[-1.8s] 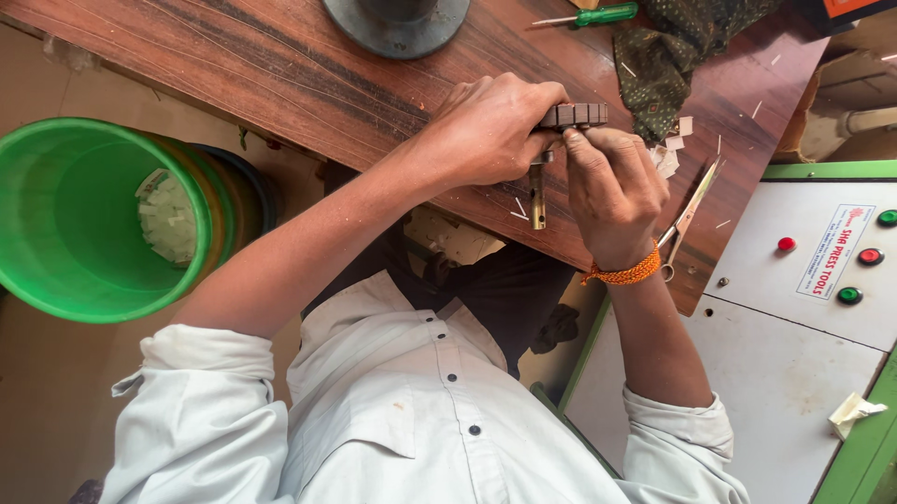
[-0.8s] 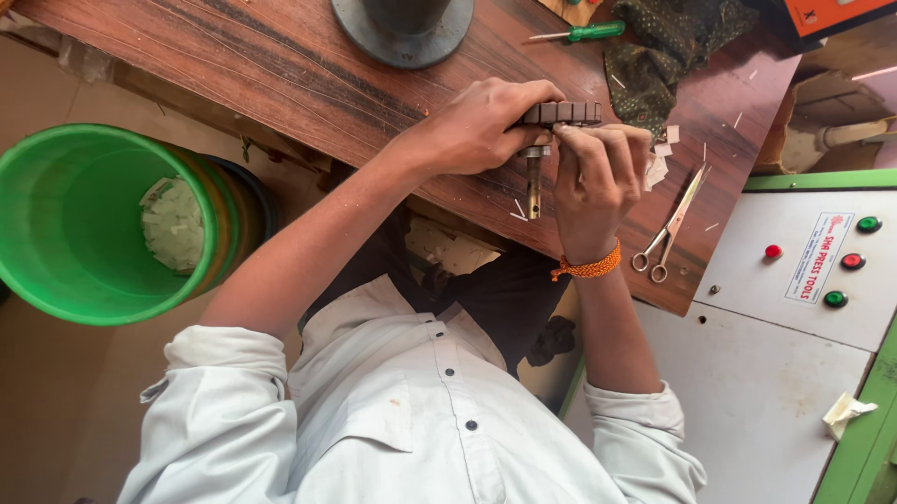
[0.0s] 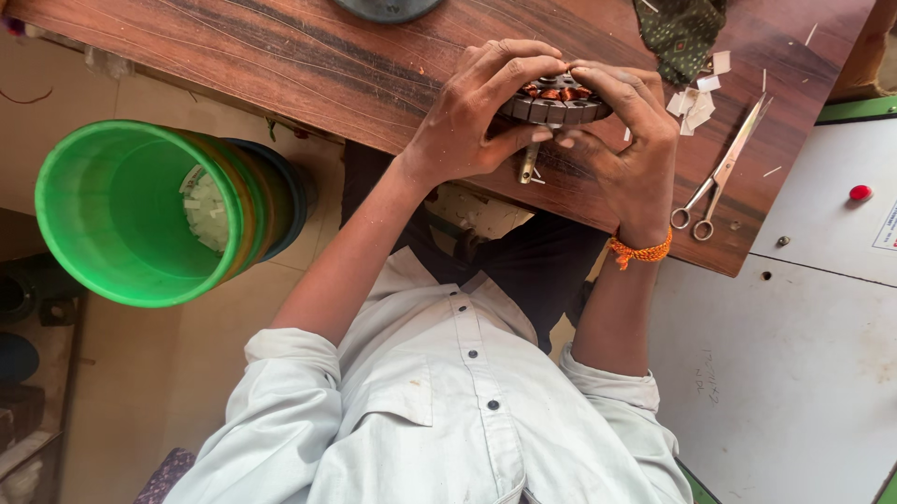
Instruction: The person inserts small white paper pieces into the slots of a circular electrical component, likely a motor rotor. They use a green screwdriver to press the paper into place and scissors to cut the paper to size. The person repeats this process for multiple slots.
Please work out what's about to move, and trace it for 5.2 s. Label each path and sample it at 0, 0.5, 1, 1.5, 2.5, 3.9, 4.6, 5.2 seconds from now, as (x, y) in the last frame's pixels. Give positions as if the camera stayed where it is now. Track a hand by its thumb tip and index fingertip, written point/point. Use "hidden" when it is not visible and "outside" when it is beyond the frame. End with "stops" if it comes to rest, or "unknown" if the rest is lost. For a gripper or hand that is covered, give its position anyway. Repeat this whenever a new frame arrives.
round motor stator with copper coils and shaft: (555, 102) (561, 91) (563, 89) (556, 84) (582, 37) (586, 41) (586, 55) (581, 77)
left hand: (553, 139)/(557, 69) (563, 115)/(552, 69) (561, 127)/(551, 73) (555, 116)/(542, 73) (583, 72)/(572, 33) (591, 80)/(583, 33) (594, 84)/(593, 45) (576, 113)/(573, 72)
right hand: (549, 131)/(577, 71) (555, 111)/(583, 72) (552, 115)/(581, 53) (547, 106)/(566, 72) (592, 69)/(610, 21) (602, 64)/(611, 36) (602, 92)/(614, 46) (586, 104)/(606, 63)

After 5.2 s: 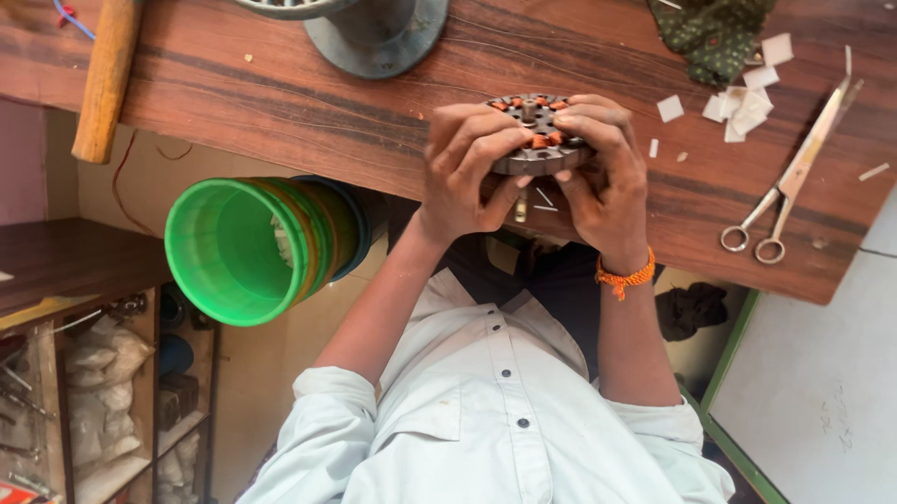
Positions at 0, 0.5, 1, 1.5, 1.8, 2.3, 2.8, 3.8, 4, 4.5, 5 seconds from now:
round motor stator with copper coils and shaft: (534, 136) (516, 130) (504, 136) (497, 144) (502, 143) (500, 157) (493, 134) (475, 147) (476, 145) (479, 132) (482, 133)
green-handled screwdriver: outside outside outside outside outside outside outside (725, 182) (700, 193) (598, 202) (592, 197)
left hand: (536, 172)/(520, 135) (539, 155)/(511, 130) (503, 169)/(494, 130) (488, 183)/(479, 142) (501, 179)/(497, 142) (491, 183)/(486, 149) (498, 164)/(506, 148) (494, 191)/(485, 149) (501, 190)/(478, 124) (503, 180)/(494, 127) (507, 179)/(501, 126)
right hand: (545, 162)/(562, 118) (561, 153)/(549, 114) (550, 153)/(538, 124) (547, 164)/(529, 138) (553, 165)/(532, 136) (553, 196)/(525, 146) outside (714, 199)/(825, 170) (660, 199)/(827, 195) (536, 194)/(624, 171) (529, 192)/(596, 164)

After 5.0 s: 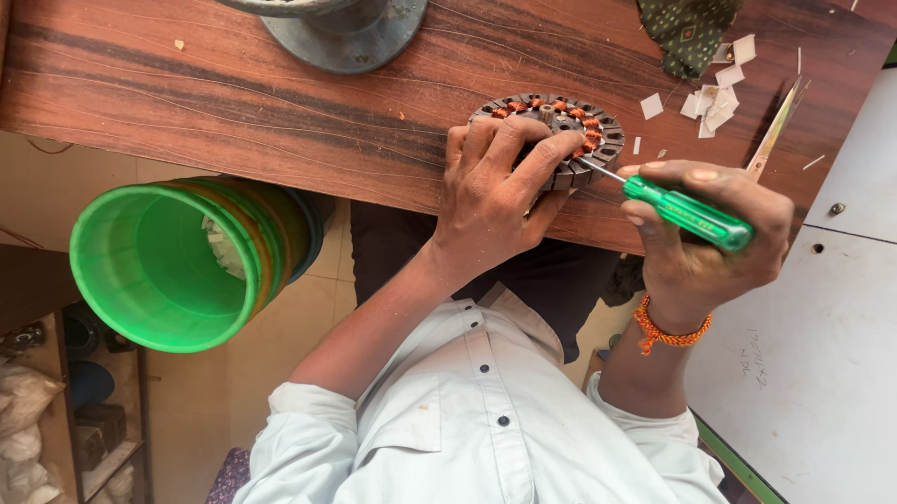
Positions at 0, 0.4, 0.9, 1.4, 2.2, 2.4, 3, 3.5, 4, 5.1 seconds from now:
round motor stator with copper coils and shaft: (548, 139) (550, 140) (550, 141) (560, 162) (574, 169) (574, 170) (576, 191) (590, 189) (576, 205) (568, 202)
green-handled screwdriver: (659, 200) (659, 168) (657, 186) (709, 310) (702, 296) (705, 306) (696, 322) (679, 345) (652, 362) (778, 268)
left hand: (569, 184)/(580, 133) (561, 177)/(587, 136) (534, 175)/(572, 139) (540, 188)/(568, 146) (554, 192)/(603, 152) (556, 185)/(607, 163) (550, 204)/(609, 187) (572, 196)/(629, 181) (550, 223)/(577, 198) (551, 203)/(587, 169)
right hand: (630, 206)/(707, 178) (626, 157)/(664, 134) (630, 179)/(668, 157) (688, 260)/(715, 230) (657, 248)/(684, 231) (659, 257)/(684, 237) (638, 251)/(655, 234) (623, 282)/(638, 265) (602, 293)/(618, 279) (747, 196)/(753, 151)

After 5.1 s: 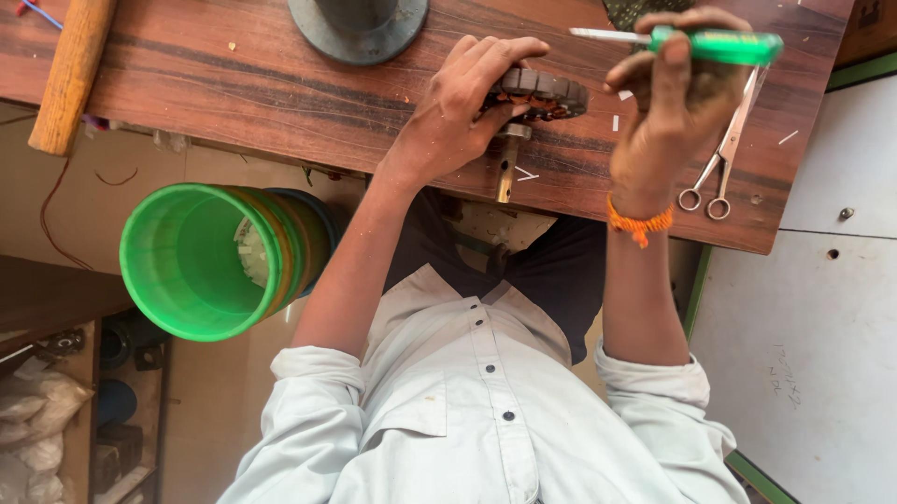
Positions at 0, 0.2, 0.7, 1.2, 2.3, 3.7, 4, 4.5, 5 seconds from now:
round motor stator with copper coils and shaft: (530, 94) (530, 83) (538, 73) (565, 70) (542, 89) stops
green-handled screwdriver: (678, 43) outside hidden hidden (613, 147) (604, 153) (601, 153) (585, 149) (596, 145)
left hand: (518, 106)/(538, 47) (521, 98)/(526, 55) (545, 111)/(548, 50) (548, 100)/(569, 51) (535, 109)/(549, 59) (537, 116)/(553, 64) (535, 117)/(552, 64) (530, 102)/(546, 59) (525, 106)/(544, 61)
right hand: (674, 45)/(681, 17) outside outside unknown

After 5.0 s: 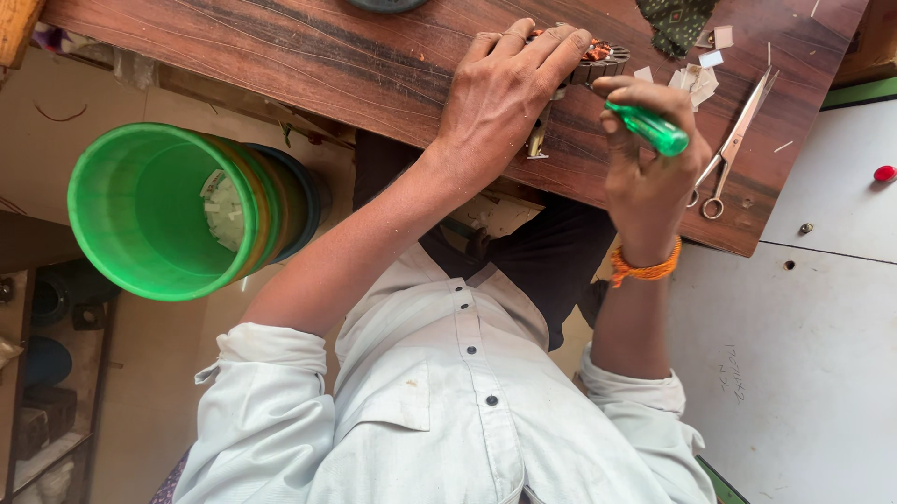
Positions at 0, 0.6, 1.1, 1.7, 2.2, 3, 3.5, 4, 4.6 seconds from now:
green-handled screwdriver: (631, 118) (678, 133) (652, 131) (623, 130) (698, 64) (565, 7) stops
left hand: (550, 74)/(579, 26) (527, 68)/(569, 32) (533, 97)/(563, 44) (554, 81)/(594, 36) (544, 93)/(580, 38) (551, 79)/(568, 42) (562, 53)/(578, 20) unknown
right hand: (604, 111)/(615, 105) (650, 124)/(671, 112) (625, 124)/(642, 109) (597, 116)/(614, 105) (688, 58)/(692, 55) (589, 79)/(591, 19) (583, 70)/(595, 31) (581, 91)/(590, 70) (584, 122)/(587, 84)

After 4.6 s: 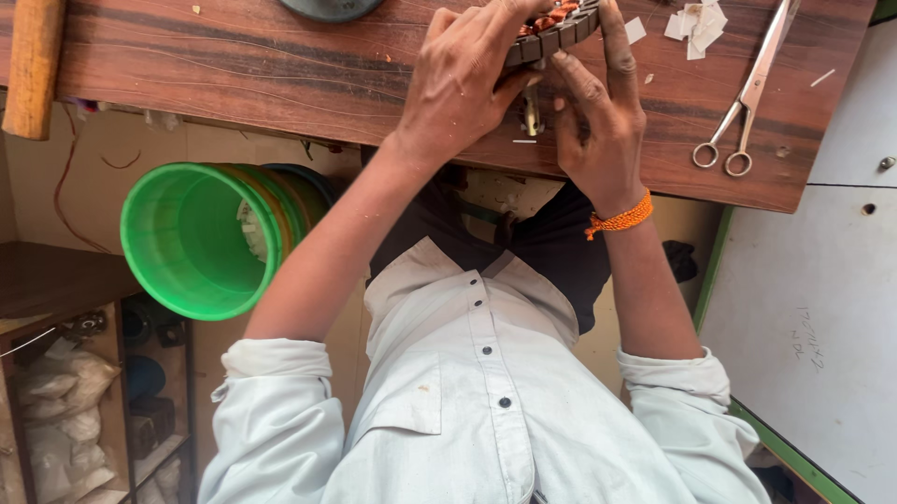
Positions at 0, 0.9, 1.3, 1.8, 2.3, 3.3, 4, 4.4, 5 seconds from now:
round motor stator with copper coils and shaft: (544, 32) (561, 17) (563, 14) (567, 41) (571, 36) (495, 8) stops
small white paper piece: hidden hidden hidden hidden hidden (646, 90) (618, 172) (548, 202) (536, 194)
left hand: (534, 67)/outside (550, 23)/outside (546, 26)/outside (534, 52)/(564, 17) (535, 46)/(572, 5) (409, 96)/(431, 25) (517, 220)/(532, 210) (539, 207)/(543, 195) (526, 192)/(522, 191)
right hand: (569, 90)/(562, 49) (598, 87)/(568, 35) (597, 90)/(564, 32) (612, 98)/(575, 59) (666, 86)/(653, 43) (682, 118)/(677, 91) (623, 183)/(630, 177) (550, 209)/(555, 197) (655, 154)/(661, 150)

